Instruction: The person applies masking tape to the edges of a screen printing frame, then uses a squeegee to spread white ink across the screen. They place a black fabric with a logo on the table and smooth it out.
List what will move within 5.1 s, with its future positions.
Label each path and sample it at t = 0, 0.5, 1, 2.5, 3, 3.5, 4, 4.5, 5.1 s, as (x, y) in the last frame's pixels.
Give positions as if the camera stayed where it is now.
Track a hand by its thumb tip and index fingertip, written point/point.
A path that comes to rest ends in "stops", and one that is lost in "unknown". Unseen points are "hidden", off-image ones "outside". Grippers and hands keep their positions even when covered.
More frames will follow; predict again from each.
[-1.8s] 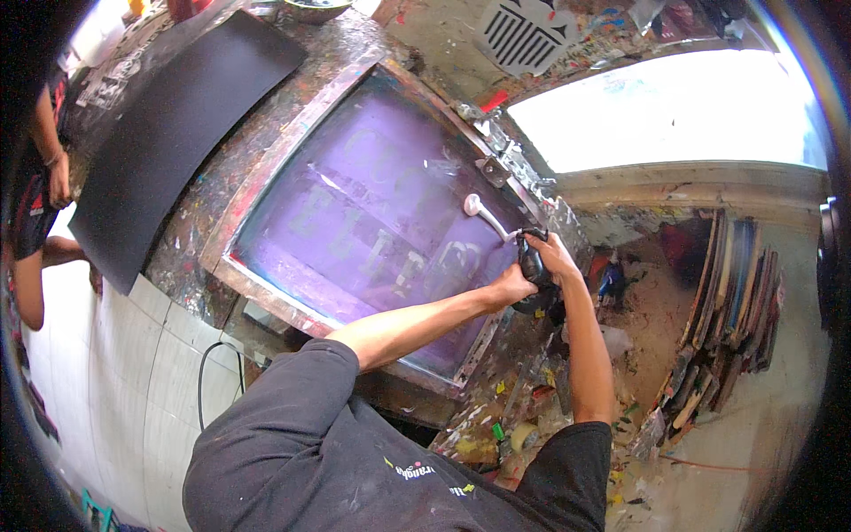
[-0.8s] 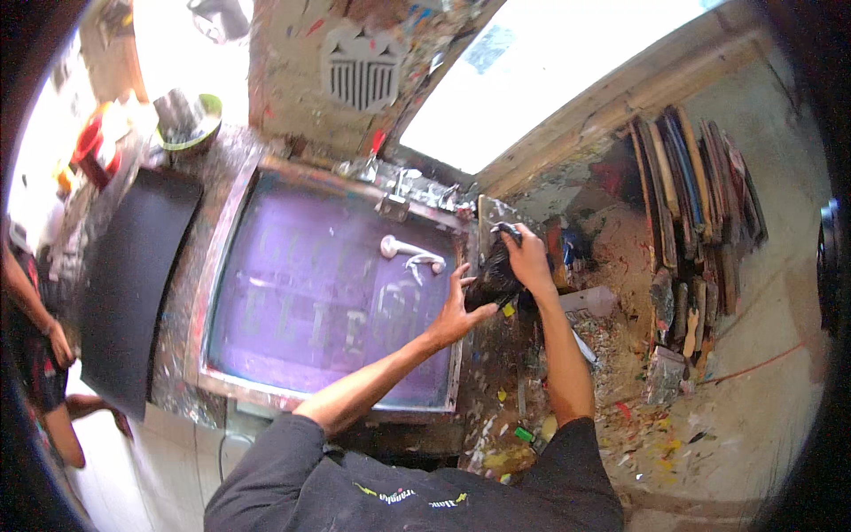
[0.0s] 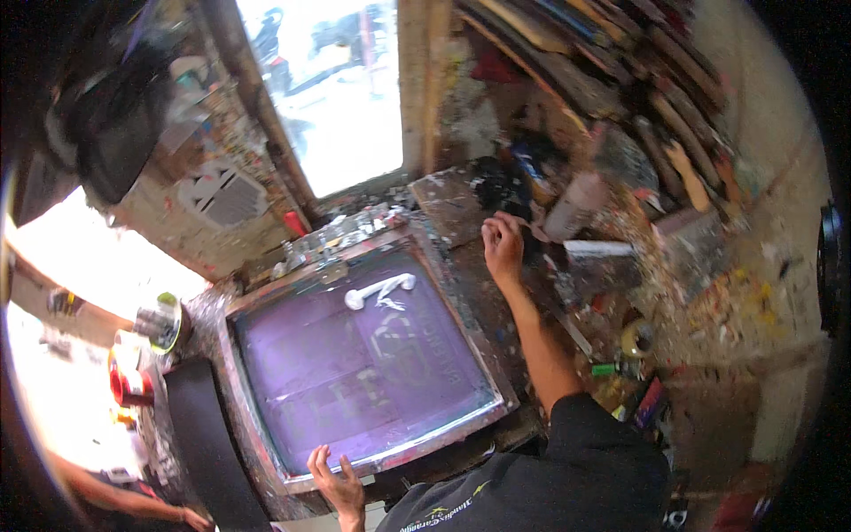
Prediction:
squeegee: (598, 266) (598, 266) (464, 303) (405, 347) (400, 327) (415, 354) (458, 404) (482, 343) (499, 352)
left hand: (341, 460)/(324, 448) (352, 444)/(339, 432) (352, 453)/(340, 440) (374, 352)/(369, 351) (377, 334)/(362, 329) (400, 371)/(379, 361) (436, 449)/(399, 417) (349, 456)/(323, 445) (357, 468)/(321, 462)
right hand: (481, 229)/(488, 224) (591, 269)/(587, 264) (489, 316)/(492, 287) (428, 340)/(431, 322) (422, 329)/(427, 307) (440, 351)/(443, 333) (488, 409)/(480, 393) (500, 294)/(507, 281) (519, 289)/(525, 276)

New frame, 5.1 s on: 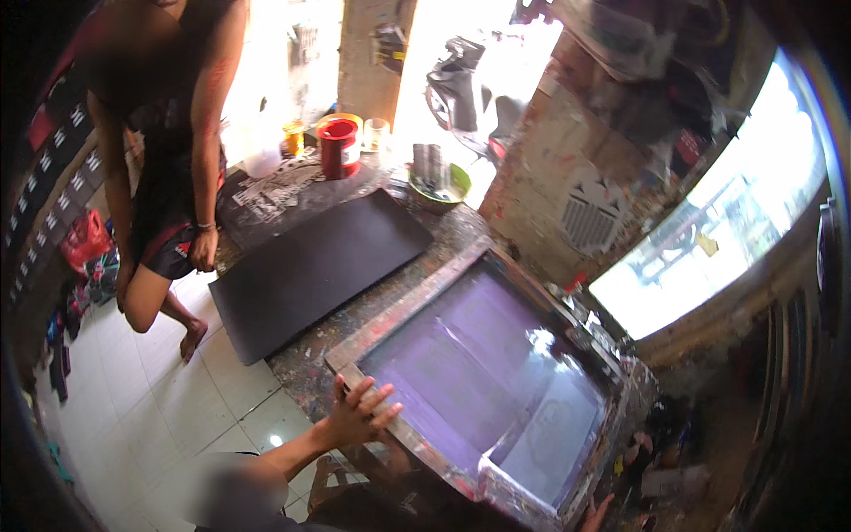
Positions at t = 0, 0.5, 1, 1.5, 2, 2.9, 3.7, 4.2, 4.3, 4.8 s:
squeegee: (519, 503) (499, 493) (540, 466) (573, 386) (513, 471) (636, 489) (654, 520) stops
purple screen printing frame: (487, 386) (487, 386) (497, 394) (487, 390) (491, 390) (489, 376) (575, 318) (631, 271) (642, 260) (650, 260)
roll of yellowish tape: outside outside outside outside outside outside outside (598, 444) (595, 393) (578, 332)
left hand: (398, 442)/(399, 406) (389, 432)/(396, 398) (381, 429)/(388, 392) (381, 434)/(386, 399) (374, 432)/(376, 401) (366, 376)/(372, 343) unknown
right hand: (591, 488)/(598, 486) (494, 518)/(511, 503) (538, 476)/(554, 467) (574, 395)/(585, 389) (525, 477)/(527, 478) (646, 497)/(639, 489) outside (574, 472)/(594, 456) (567, 408)/(583, 387) (559, 336)/(571, 317)

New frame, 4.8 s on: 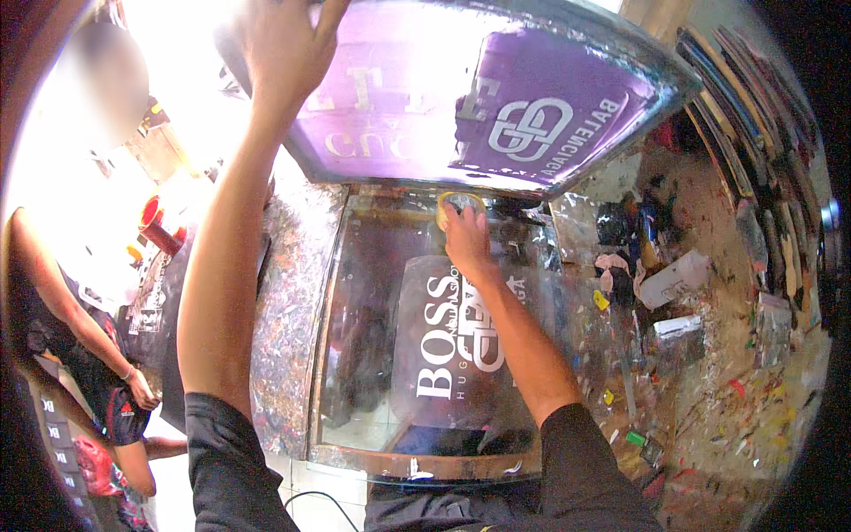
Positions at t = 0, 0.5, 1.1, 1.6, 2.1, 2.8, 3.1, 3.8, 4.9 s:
purple screen printing frame: (459, 100) (448, 128) stops
black fabric sheet: (243, 339) (243, 339) (283, 376) (457, 388) (462, 351) (447, 350) (446, 360) (444, 360) (449, 350)
metal ruler: hidden hidden hidden (622, 341) (625, 387) (606, 416) stops
green lighter: (637, 439) (637, 439) (637, 439) (637, 439) (637, 439) (587, 447) (518, 469) (508, 462) hidden
left hand: outside (214, 259)/(180, 230) (325, 435)/(309, 406) (418, 428)/(444, 403) (428, 390)/(426, 363) (408, 383)/(418, 351) (414, 385)/(425, 351) (414, 384)/(427, 350) (421, 383)/(431, 347)
right hand: (448, 226)/(447, 201) (582, 345)/(587, 333) (630, 378)/(640, 369) (628, 379)/(635, 371) (616, 434)/(623, 431) (580, 462)/(592, 446) (509, 482)/(520, 462) (507, 477)/(513, 458) (414, 476)/(417, 456)

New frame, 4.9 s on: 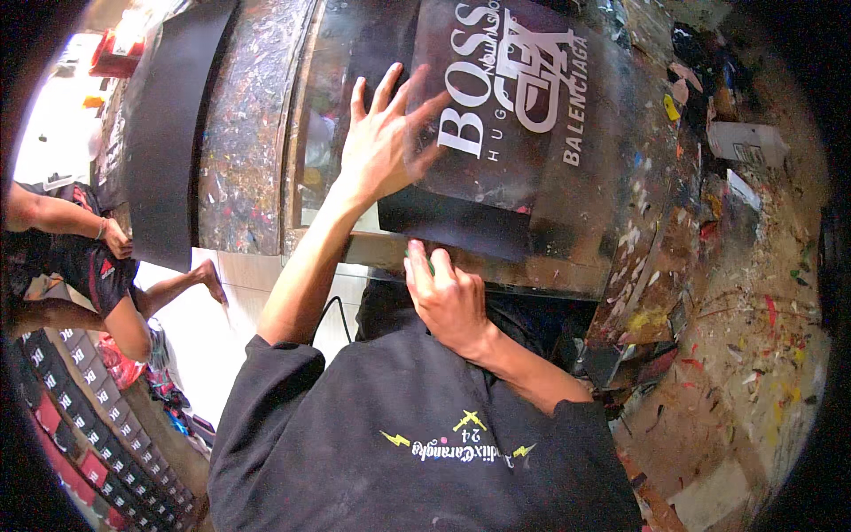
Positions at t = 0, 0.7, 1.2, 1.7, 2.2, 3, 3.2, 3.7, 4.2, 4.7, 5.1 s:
black fabric sheet: (468, 120) (468, 120) (524, 123) (574, 126) (574, 126) (574, 126) (574, 126) (574, 126) (574, 126) (553, 109) (535, 105)
metal ruler: (649, 259) (649, 259) (649, 259) (674, 227) (569, 19) (693, 246) (648, 286) (565, 265) (549, 252) (546, 247) (545, 244)
left hand: (432, 144)/(449, 94) (441, 163)/(446, 113) (448, 188)/(458, 135) (461, 210)/(463, 156) (467, 207)/(465, 153) (453, 196)/(455, 133) stops
right hand: (415, 276)/(421, 247) (417, 275)/(417, 253) (668, 261)/(683, 261) (639, 257)/(647, 255) (582, 63)/(573, 50) (646, 279)/(643, 265) (636, 269)/(635, 247) (527, 321)/(537, 281) (517, 323)/(502, 321) (518, 320)/(503, 319) (519, 316)/(502, 314)

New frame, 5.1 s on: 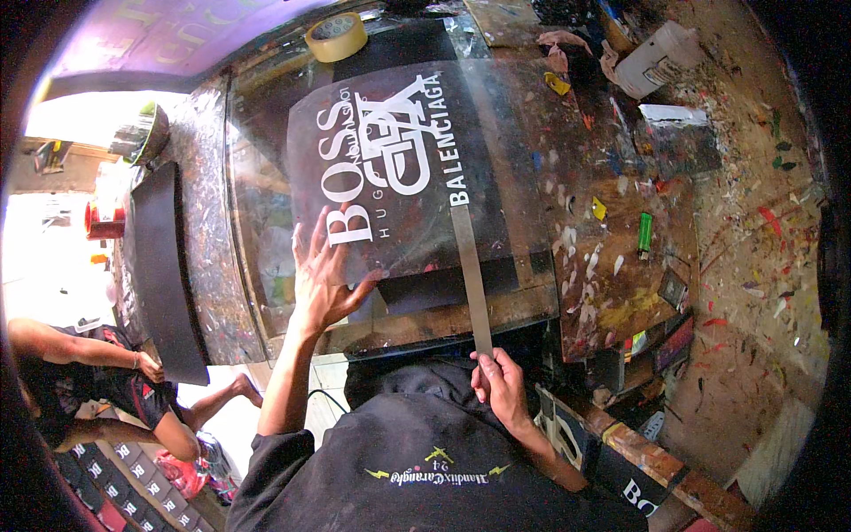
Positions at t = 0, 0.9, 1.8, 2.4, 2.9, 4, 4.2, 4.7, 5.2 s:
metal ruler: (472, 285) (470, 284) (471, 290) (441, 108) (421, 103) (434, 97) stops
left hand: (378, 271)/(357, 221) (378, 271)/(354, 218) (377, 272)/(355, 223) (383, 279)/(361, 228) (381, 295)/(362, 253) (381, 301)/(361, 261) (380, 300)/(360, 259) (376, 302)/(350, 253) (376, 301)/(353, 255)
right hand: (484, 356)/(471, 359) (480, 354)/(469, 360) (481, 364)/(473, 361) (465, 184)/(451, 175) (444, 179)/(419, 178) (456, 167)/(431, 177) (457, 164)/(432, 175) (451, 161)/(425, 178) (448, 162)/(422, 177)

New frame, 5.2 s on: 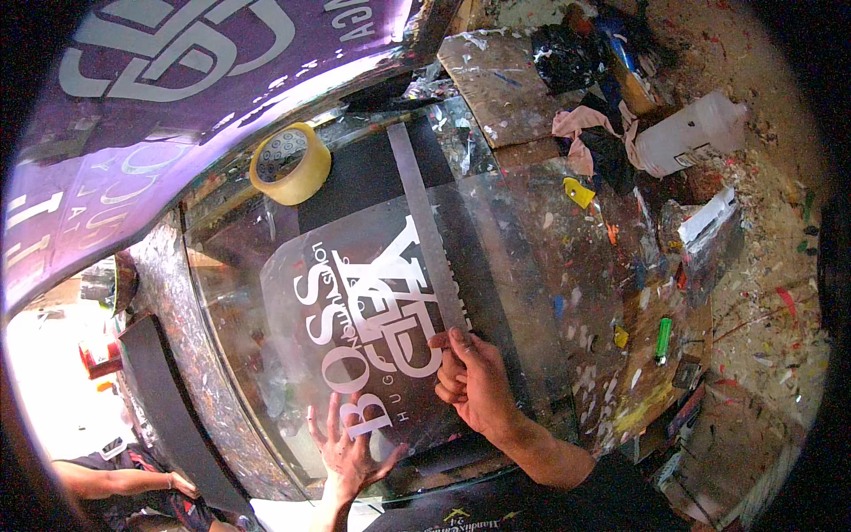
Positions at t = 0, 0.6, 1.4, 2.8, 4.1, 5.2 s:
black fabric sheet: (396, 295) (396, 295) (396, 295) (396, 295) (425, 295) (423, 293)
metal ruler: (427, 231) (580, 258) (499, 411) (487, 416) (531, 224) (527, 261)
left hand: (400, 444)/(369, 411) (401, 440)/(374, 405) (396, 424)/(365, 387) (397, 428)/(365, 391) (368, 398)/(349, 342) (354, 404)/(349, 346)
right hand: (458, 327)/(431, 345) (516, 416)/(495, 403) (511, 479)/(503, 492) (512, 485)/(502, 492) (589, 211)/(617, 221) (576, 234)/(606, 226)

